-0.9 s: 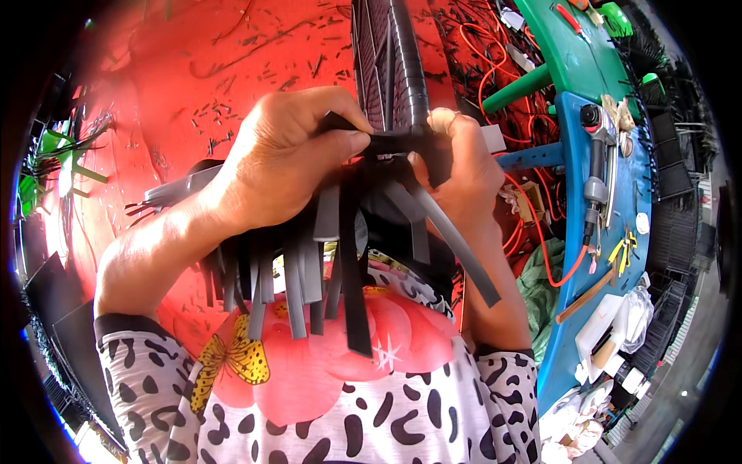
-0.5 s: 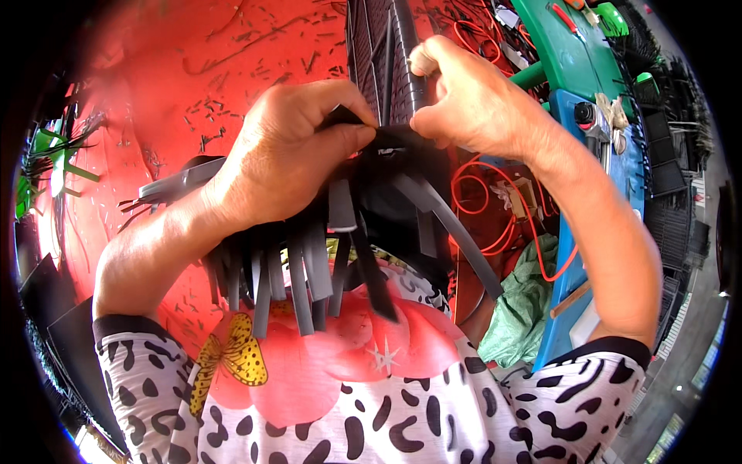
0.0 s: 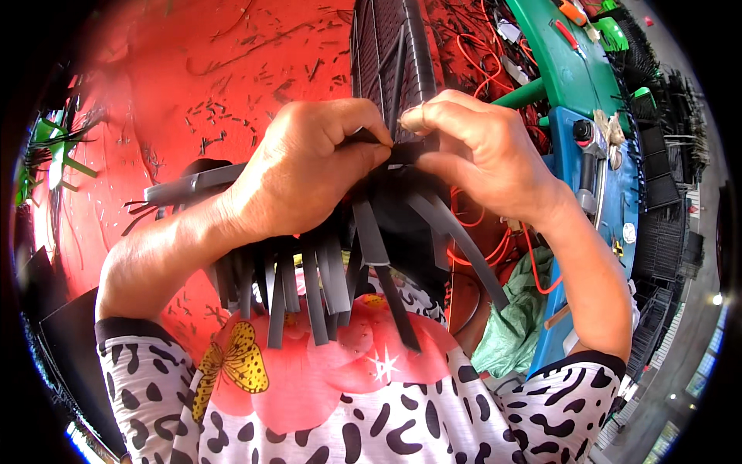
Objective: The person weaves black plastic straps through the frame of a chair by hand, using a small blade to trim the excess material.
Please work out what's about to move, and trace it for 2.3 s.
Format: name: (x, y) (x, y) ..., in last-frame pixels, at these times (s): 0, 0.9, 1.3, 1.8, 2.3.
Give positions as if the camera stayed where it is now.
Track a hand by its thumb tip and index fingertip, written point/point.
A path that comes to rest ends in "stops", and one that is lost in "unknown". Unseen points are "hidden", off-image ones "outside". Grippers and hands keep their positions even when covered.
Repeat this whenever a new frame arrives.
black plastic strap: (403, 151) (378, 155) (374, 153) (371, 156) (380, 157)
left hand: (375, 149)/(377, 148) (338, 207)/(360, 191) (339, 141)/(346, 128) (345, 145)/(337, 142) (336, 169)/(337, 154)
right hand: (427, 156)/(419, 127) (411, 142)/(413, 135) (409, 139)/(408, 136) (413, 145)/(419, 148) (415, 149)/(423, 148)

